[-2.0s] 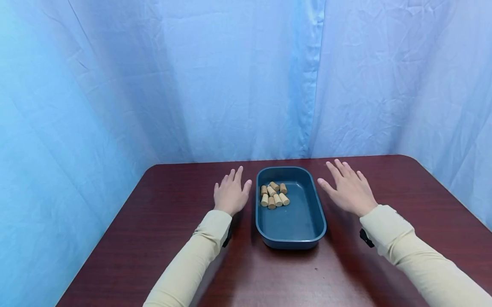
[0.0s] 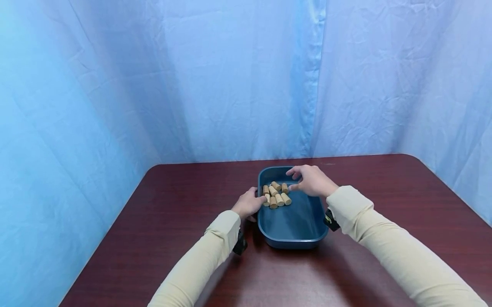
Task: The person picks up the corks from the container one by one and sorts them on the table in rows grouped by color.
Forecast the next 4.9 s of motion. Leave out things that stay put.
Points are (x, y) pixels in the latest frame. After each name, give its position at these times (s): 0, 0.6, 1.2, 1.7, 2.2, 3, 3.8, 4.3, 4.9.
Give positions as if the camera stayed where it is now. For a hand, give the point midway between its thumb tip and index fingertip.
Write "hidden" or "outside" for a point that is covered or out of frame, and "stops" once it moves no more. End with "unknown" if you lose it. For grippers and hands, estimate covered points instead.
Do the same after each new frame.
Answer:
dark blue plastic container: (293, 207) (293, 207) (293, 207) (293, 208) (293, 207) (292, 207) (293, 207) (291, 207) (280, 208)
light beige cork: (286, 199) (286, 199) (286, 199) (286, 199) (286, 199) (285, 196) (291, 182) (302, 179) (312, 180)
left hand: (267, 192) (266, 194) (267, 196) (267, 195) (267, 195) (267, 195) (267, 195) (266, 194) (257, 195)
right hand: (291, 181) (288, 186) (287, 190) (285, 194) (286, 197) (286, 194) (292, 182) (303, 178) (313, 180)

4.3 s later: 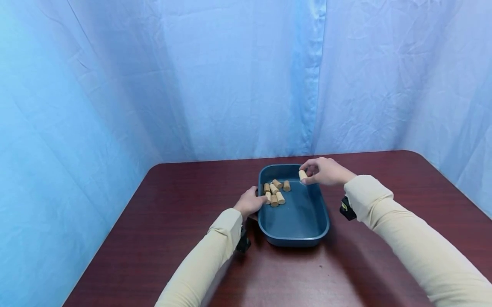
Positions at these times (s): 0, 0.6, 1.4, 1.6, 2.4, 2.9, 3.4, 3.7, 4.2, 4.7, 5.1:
dark blue plastic container: (293, 206) (282, 206) stops
light beige cork: (303, 177) (313, 178) (321, 192) (320, 192) (321, 192) (323, 191) (325, 191) (323, 191) stops
left hand: (267, 192) (258, 193) stops
right hand: (304, 176) (315, 178) (323, 191) (322, 190) (322, 190) (323, 190) (327, 190) (325, 190) (323, 189) (324, 182) (314, 174)

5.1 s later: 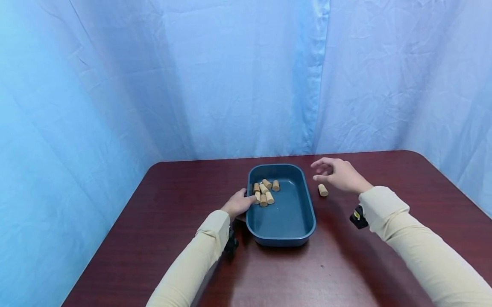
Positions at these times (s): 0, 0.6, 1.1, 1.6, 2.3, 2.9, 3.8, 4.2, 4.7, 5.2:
light beige cork: (270, 198) (270, 198) (270, 198) (270, 198) (270, 198) (269, 198) (270, 198) (271, 192) (272, 182) (278, 173)
right hand: (316, 173) (291, 169) (277, 171) (272, 181) (271, 192) (272, 196) (272, 197) (273, 191) (275, 182) (281, 173)

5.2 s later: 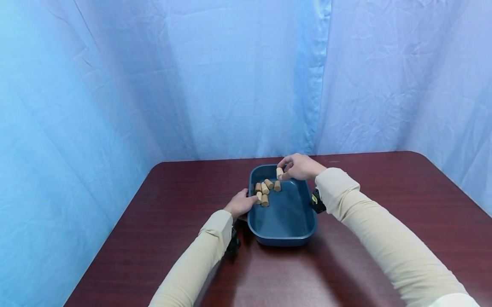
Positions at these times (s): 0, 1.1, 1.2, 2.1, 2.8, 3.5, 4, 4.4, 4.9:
light beige cork: (280, 173) (315, 169) (318, 169) (337, 182) (340, 188) stops
right hand: (282, 172) (316, 169) (320, 169) (339, 182) (343, 188) (342, 188) (342, 189) (341, 181) (328, 168)

